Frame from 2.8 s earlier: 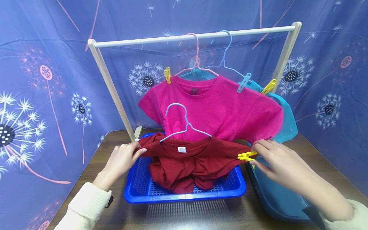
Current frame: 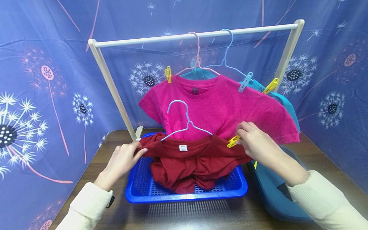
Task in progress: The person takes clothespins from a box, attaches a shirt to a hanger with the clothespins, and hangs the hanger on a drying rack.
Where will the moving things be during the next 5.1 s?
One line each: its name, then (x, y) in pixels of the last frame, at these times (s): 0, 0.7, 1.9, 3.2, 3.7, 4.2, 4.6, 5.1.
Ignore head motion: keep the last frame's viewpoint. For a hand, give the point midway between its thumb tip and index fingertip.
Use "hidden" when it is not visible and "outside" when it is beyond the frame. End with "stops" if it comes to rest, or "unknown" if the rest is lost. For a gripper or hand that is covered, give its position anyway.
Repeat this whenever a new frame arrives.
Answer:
right hand: (241, 141) (247, 143) (267, 162) (264, 166) (269, 170) (267, 167) (272, 169) (271, 169)

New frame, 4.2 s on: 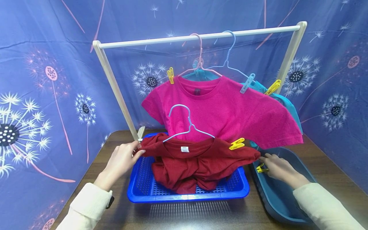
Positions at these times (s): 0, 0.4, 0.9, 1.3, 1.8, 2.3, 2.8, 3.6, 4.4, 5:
yellow clothespin: (262, 169) (263, 169) (263, 168) (264, 167) (264, 168) (265, 168) (260, 165) (228, 161) (187, 151) (166, 139)
right hand: (269, 169) (274, 171) (273, 171) (271, 169) (272, 170) (272, 171) (267, 168) (235, 164) (195, 150) (173, 135)

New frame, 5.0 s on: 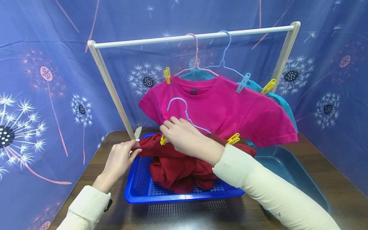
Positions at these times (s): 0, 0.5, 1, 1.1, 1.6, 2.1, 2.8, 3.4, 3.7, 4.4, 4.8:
dark red T-shirt: (186, 166) (184, 167) (178, 169) (178, 169) (176, 172) (173, 172) (184, 168) (188, 167) stops
yellow clothespin: (163, 139) (156, 138) hidden hidden hidden hidden hidden (154, 141) stops
right hand: (170, 135) (158, 131) (150, 134) (150, 134) (146, 138) (145, 140) (153, 140) (171, 136) (187, 137) (230, 131) (247, 138)

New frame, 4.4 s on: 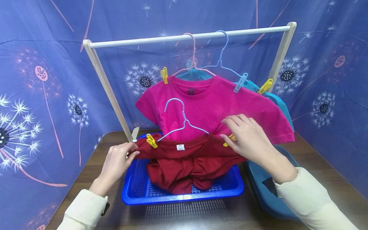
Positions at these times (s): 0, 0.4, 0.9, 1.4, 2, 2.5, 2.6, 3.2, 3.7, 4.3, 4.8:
dark red T-shirt: (186, 164) (186, 164) (186, 165) (187, 165) (185, 163) (184, 157) (183, 153) (180, 137) (177, 127) stops
light blue wire hanger: (186, 121) (186, 120) (186, 121) (186, 123) (182, 118) (175, 101) (173, 94) (165, 65) (161, 49) (159, 51) (158, 57)
yellow clothespin: (229, 141) (230, 140) (230, 140) (231, 141) (231, 138) (229, 125) (227, 119) (218, 95) (211, 78) (206, 76) (204, 81)
yellow clothespin: (152, 141) (152, 141) (152, 141) (151, 142) (147, 139) (139, 124) (135, 117) (126, 91) (123, 75) (123, 76) (124, 81)
left hand: (140, 152) (140, 152) (139, 153) (140, 153) (136, 149) (127, 134) (124, 128) (115, 102) (110, 85) (110, 85) (113, 91)
right hand: (227, 131) (244, 138) (245, 147) (245, 148) (246, 146) (245, 135) (245, 129) (238, 105) (231, 89) (225, 86) (223, 90)

